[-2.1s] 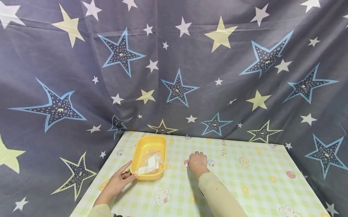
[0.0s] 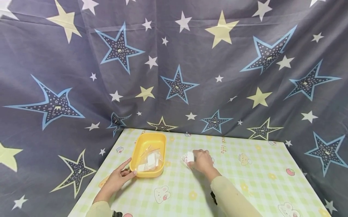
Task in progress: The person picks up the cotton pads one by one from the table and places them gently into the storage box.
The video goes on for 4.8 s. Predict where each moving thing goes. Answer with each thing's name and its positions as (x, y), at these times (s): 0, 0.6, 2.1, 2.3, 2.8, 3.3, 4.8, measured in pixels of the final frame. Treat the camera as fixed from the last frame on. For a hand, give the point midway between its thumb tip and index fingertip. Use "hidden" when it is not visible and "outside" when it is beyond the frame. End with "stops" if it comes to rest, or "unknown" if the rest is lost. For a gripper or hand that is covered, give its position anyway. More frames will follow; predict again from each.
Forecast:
white cotton pad in clear packet: (189, 159) (187, 148) (160, 143) (155, 145) (151, 148) (150, 148) (146, 153)
right hand: (186, 156) (185, 146) (159, 141) (155, 144) (151, 146) (150, 149) (148, 151)

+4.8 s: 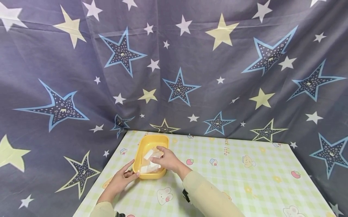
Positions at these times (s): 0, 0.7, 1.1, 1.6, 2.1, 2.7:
right hand: (150, 152) (154, 152) (163, 152) (180, 153) (206, 153) (238, 159)

